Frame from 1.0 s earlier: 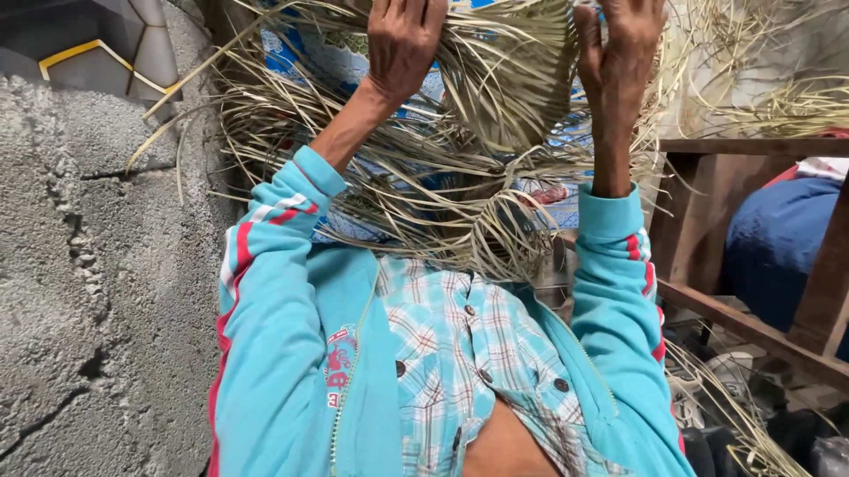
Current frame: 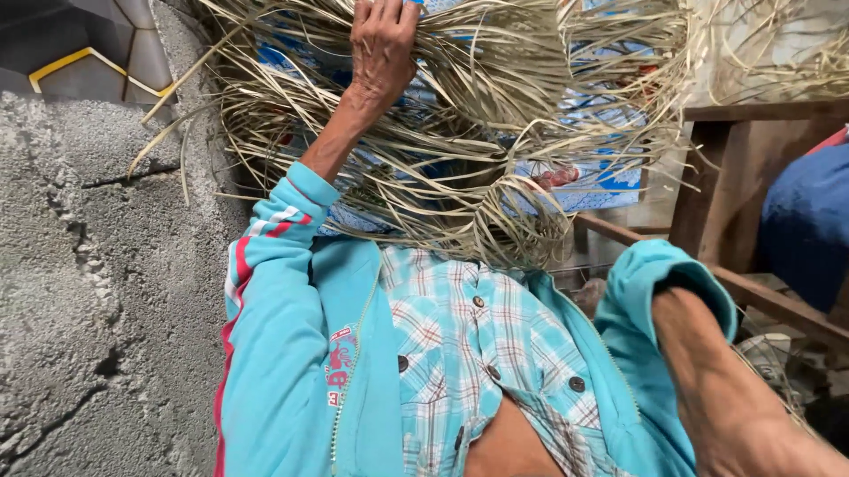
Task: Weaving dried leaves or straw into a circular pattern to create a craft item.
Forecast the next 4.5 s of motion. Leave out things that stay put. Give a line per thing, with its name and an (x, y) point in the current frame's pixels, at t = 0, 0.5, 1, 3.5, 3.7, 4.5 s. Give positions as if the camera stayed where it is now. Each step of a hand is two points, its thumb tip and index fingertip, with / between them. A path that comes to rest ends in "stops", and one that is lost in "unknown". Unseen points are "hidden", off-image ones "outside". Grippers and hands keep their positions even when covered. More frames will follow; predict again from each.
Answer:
large woven straw piece with loose strands: (508, 66) (509, 66) (513, 64) hidden (541, 31) (549, 28)
left hand: (393, 24)/outside (390, 33)/(411, 13) (400, 17)/outside unknown

